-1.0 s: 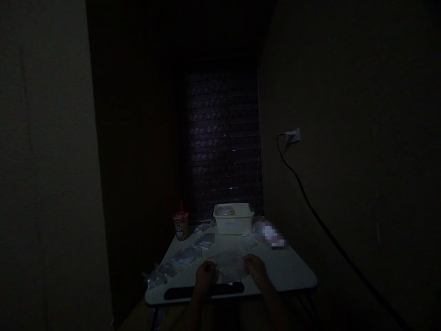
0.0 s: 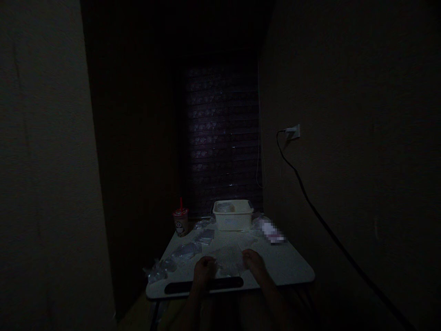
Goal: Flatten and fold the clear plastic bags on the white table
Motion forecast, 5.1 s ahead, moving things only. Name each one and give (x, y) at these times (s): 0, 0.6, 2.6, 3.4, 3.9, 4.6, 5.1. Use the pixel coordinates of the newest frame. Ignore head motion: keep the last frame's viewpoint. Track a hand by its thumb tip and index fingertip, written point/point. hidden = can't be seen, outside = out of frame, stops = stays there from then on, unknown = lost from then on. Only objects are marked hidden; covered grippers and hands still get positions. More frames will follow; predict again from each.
left hand: (211, 256)/(213, 257) (207, 255)/(210, 255) (204, 241)/(205, 239) (218, 244)/(217, 240) (231, 276)/(231, 265) stops
right hand: (243, 256)/(239, 257) (237, 264)/(235, 257) (231, 250)/(230, 252) (238, 250)/(238, 252) (249, 254)/(250, 258) (246, 257)/(244, 260) (241, 259)/(238, 260)

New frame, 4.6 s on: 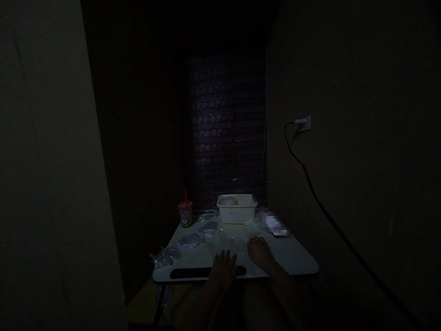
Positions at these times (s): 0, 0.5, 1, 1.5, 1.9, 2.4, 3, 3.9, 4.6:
left hand: (236, 266)/(236, 255) (236, 266)/(236, 256) (237, 267)/(236, 257) (236, 250)/(234, 249) (234, 232)/(236, 229) (235, 234)/(236, 230) (232, 229)/(235, 228) (241, 245)/(243, 236) (237, 239)/(237, 233)
right hand: (249, 248)/(247, 251) (245, 250)/(241, 250) (246, 245)/(240, 242) unknown

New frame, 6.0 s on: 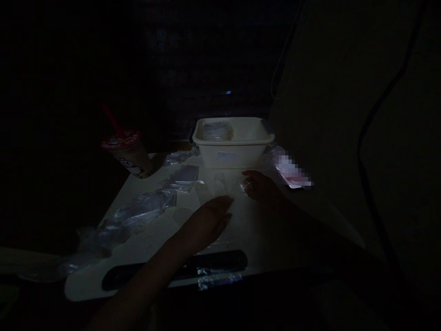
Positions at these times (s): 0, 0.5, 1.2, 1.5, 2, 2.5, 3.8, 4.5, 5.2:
left hand: (230, 218)/(237, 200) (229, 196)/(236, 187) (237, 202)/(236, 202) (227, 199)/(226, 200) (228, 203)/(231, 201) (233, 206)/(235, 202) (230, 206)/(242, 197) (232, 206)/(234, 201) (229, 202)/(230, 200)
right hand: (246, 190)/(241, 176) (237, 199)/(235, 195) (252, 189)/(246, 187) (250, 196)/(243, 188) (249, 189)/(240, 185) (246, 188)/(239, 183) (242, 191)/(240, 181) stops

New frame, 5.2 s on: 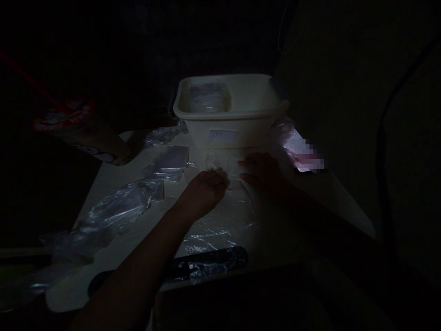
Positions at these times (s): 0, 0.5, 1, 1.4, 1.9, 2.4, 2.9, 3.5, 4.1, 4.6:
left hand: (226, 190)/(227, 188) (227, 191)/(226, 187) (228, 193)/(232, 184) (228, 191)/(231, 187) (224, 185)/(230, 172) (229, 195)/(240, 185) (230, 196)/(241, 186) stops
right hand: (241, 176)/(239, 165) (241, 176)/(239, 164) (239, 187)/(236, 162) (243, 179)/(238, 160) (240, 185)/(237, 161) (240, 184)/(237, 161) (239, 185)/(237, 161) (243, 191)/(237, 160) (246, 197)/(237, 162) (249, 202)/(239, 164)

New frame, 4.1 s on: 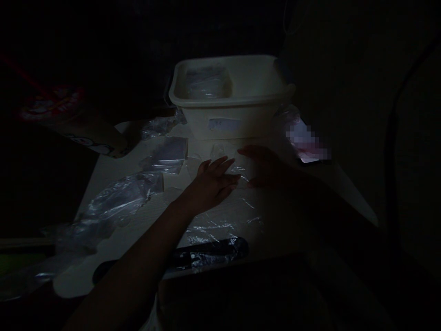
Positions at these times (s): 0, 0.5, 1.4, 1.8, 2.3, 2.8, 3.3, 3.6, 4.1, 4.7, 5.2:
large clear plastic bag: (223, 204) (223, 204) (224, 205) (224, 205) (222, 204) (219, 205) (214, 215) (215, 213) (214, 219) (222, 218) (225, 216)
left hand: (233, 188)/(240, 178) (234, 188)/(240, 179) (233, 188)/(240, 179) (234, 188)/(240, 179) (232, 186)/(241, 175) (189, 173)/(191, 163) (177, 284)/(195, 287) (200, 266)/(215, 281) (195, 285)/(200, 285) (190, 283)/(189, 275) (202, 288)/(202, 277)
right hand: (247, 188)/(238, 153) (251, 193)/(239, 155) (253, 199)/(240, 158) (249, 197)/(239, 157) (246, 180)/(240, 153) (249, 174)/(243, 152) (203, 182)/(197, 178) (176, 196)/(168, 187) (176, 200)/(162, 190) (212, 193)/(201, 198) (218, 199)/(217, 202)

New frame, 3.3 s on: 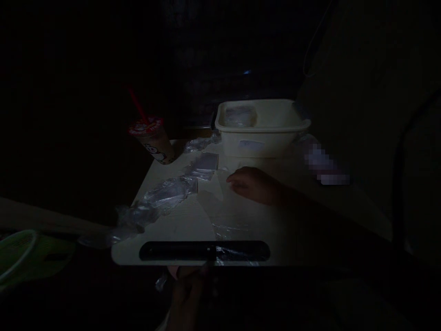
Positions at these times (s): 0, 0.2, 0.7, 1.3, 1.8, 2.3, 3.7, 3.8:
large clear plastic bag: (239, 216) (239, 216) (240, 218) (246, 220) stops
left hand: (207, 266)/(217, 280) (225, 257)/(235, 279) (221, 271)/(223, 277) (217, 270)/(213, 267) (225, 278)/(225, 271) (224, 282)/(229, 270) (234, 249)/(235, 222) (235, 249)/(237, 222)
right hand: (232, 188)/(226, 184) (207, 198)/(200, 190) (211, 198)/(201, 189) (238, 198)/(229, 200) (242, 204)/(240, 207) (220, 198)/(226, 188) (235, 191)/(236, 172) (242, 180)/(241, 165)

